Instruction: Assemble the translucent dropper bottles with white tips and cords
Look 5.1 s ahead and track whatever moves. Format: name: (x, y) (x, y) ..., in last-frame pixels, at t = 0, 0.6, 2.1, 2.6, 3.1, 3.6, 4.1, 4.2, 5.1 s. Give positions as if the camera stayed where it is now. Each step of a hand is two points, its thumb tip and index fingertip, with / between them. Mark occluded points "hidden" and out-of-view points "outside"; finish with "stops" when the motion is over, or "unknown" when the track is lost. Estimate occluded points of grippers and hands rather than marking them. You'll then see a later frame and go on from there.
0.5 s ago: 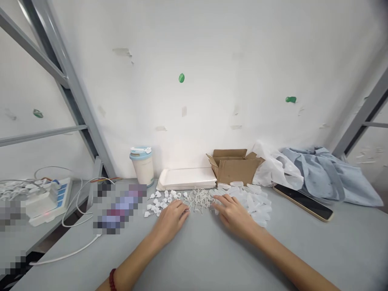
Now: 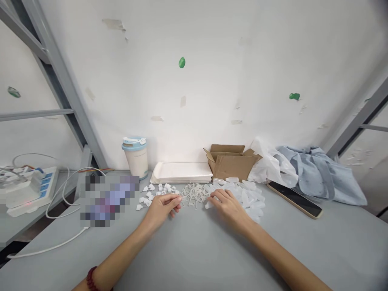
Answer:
translucent dropper bottle: (209, 204) (199, 222) (198, 217) (198, 216) (201, 217) (199, 219) (198, 219) (198, 219) (178, 225)
thin white cord with tip: (178, 196) (189, 208) (189, 205) (190, 205) (194, 209) (194, 209) (196, 208) (196, 207) (181, 208)
left hand: (181, 196)/(183, 200) (188, 209)/(192, 211) (186, 207)/(191, 207) (187, 208)/(192, 208) (190, 214)/(197, 214) (192, 212)/(197, 212) (194, 212)/(197, 217) (193, 213)/(196, 214) (177, 234)/(185, 214)
right hand: (221, 203)/(208, 202) (200, 228)/(195, 222) (203, 224)/(195, 214) (203, 224)/(195, 213) (204, 224)/(195, 211) (203, 227)/(193, 208) (200, 226)/(194, 211) (199, 226)/(194, 211) (199, 220)/(197, 217)

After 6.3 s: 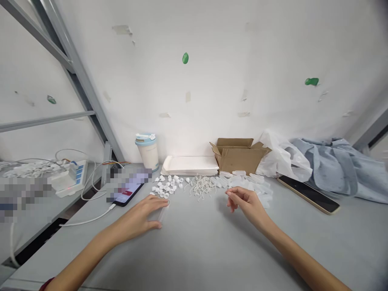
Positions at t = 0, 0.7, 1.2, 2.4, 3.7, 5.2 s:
translucent dropper bottle: hidden hidden hidden (231, 194) (210, 215) (209, 214)
thin white cord with tip: hidden hidden hidden (187, 184) (202, 206) (203, 201)
left hand: (162, 225)/(170, 205) (169, 225)/(171, 204) (181, 205)/(184, 197) (186, 187)/(189, 187) (208, 206)/(208, 212) (210, 209)/(210, 211)
right hand: (228, 191)/(228, 197) (245, 178)/(244, 182) (233, 191)/(229, 192) (228, 196)/(228, 199) (210, 221)/(206, 212) (206, 222)/(207, 214)

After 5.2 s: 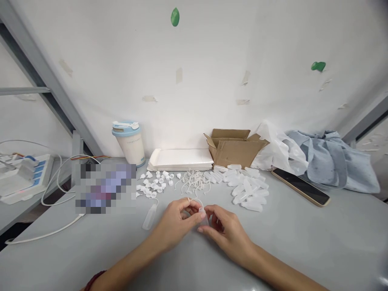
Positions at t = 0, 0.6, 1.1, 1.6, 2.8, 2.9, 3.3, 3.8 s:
translucent dropper bottle: (204, 217) (206, 214) (204, 220) (161, 216) (156, 218) (156, 218) (158, 216) (157, 219)
thin white cord with tip: (197, 202) (206, 196) (203, 204) hidden hidden hidden hidden hidden
left hand: (205, 213)/(204, 214) (200, 215)/(206, 203) (200, 229)/(210, 213) (158, 227)/(165, 209) (150, 232)/(162, 216) (150, 232)/(162, 217) (153, 233)/(163, 216) (163, 201)/(167, 202)
right hand: (200, 227)/(200, 216) (205, 212)/(202, 210) (205, 213)/(198, 213) (211, 203)/(209, 212) (212, 206)/(213, 217) stops

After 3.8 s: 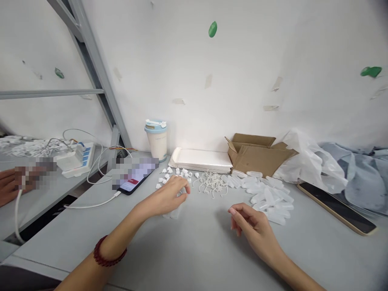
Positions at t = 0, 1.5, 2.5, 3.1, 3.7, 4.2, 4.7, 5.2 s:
translucent dropper bottle: hidden hidden (230, 190) (226, 199) (215, 208) (215, 208) (214, 205) (212, 206)
thin white cord with tip: hidden hidden (198, 189) (206, 194) (212, 197) stops
left hand: (185, 196)/(188, 197) (202, 175)/(203, 179) (205, 187)/(205, 185) (213, 196)/(209, 193) (217, 205)/(216, 209) (215, 207)/(216, 209) (213, 205)/(215, 208) (212, 204)/(215, 205)
right hand: (231, 210)/(230, 221) (237, 197)/(229, 189) (233, 194)/(226, 185) (219, 200)/(221, 196) (207, 214)/(215, 215) (209, 212)/(213, 209) (213, 210)/(213, 211) (213, 210)/(211, 208)

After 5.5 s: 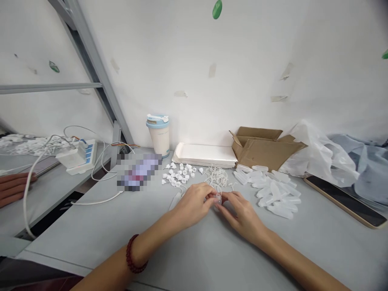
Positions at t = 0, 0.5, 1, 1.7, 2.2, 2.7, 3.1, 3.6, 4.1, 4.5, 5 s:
translucent dropper bottle: (218, 198) (223, 192) (223, 201) (224, 206) (213, 208) (189, 204) (189, 207) (189, 212) hidden hidden hidden
thin white cord with tip: (216, 190) (221, 181) (223, 186) hidden hidden hidden hidden hidden hidden hidden hidden
left hand: (216, 198)/(220, 201) (212, 195)/(218, 193) (216, 199)/(222, 193) (218, 212)/(229, 196) (209, 217)/(218, 199) (185, 213)/(195, 196) (185, 217)/(193, 199) (205, 199)/(202, 192) (211, 199)/(213, 192) (213, 203)/(211, 200) (212, 198)/(214, 199)
right hand: (220, 206)/(217, 202) (224, 199)/(224, 197) (224, 197)/(224, 199) (222, 201)/(223, 201) (219, 203)/(216, 208) (221, 198)/(219, 204) (222, 198)/(220, 205) (228, 191)/(226, 198) (246, 182)/(238, 182) stops

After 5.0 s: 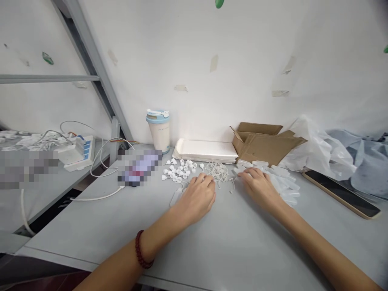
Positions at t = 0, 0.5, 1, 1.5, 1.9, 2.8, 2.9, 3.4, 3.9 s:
translucent dropper bottle: hidden (248, 179) (227, 187) (227, 191) (227, 192) stops
thin white cord with tip: hidden (213, 176) (213, 181) (216, 184) (219, 184) (215, 183) (208, 180) (214, 185) (213, 185)
left hand: (214, 192)/(215, 192) (212, 181)/(218, 177) (217, 182)/(221, 180) (223, 188)/(229, 184) (224, 186)/(224, 185) (224, 186)/(222, 185) (224, 188)/(222, 184) (226, 191)/(229, 193) (224, 190)/(228, 200)
right hand: (246, 179)/(238, 176) (242, 179)/(243, 179) (230, 192)/(229, 185) (228, 196)/(225, 187) (227, 197)/(224, 186) (226, 198)/(223, 189) (226, 198)/(223, 188) (223, 202)/(222, 191) (226, 199)/(222, 187)

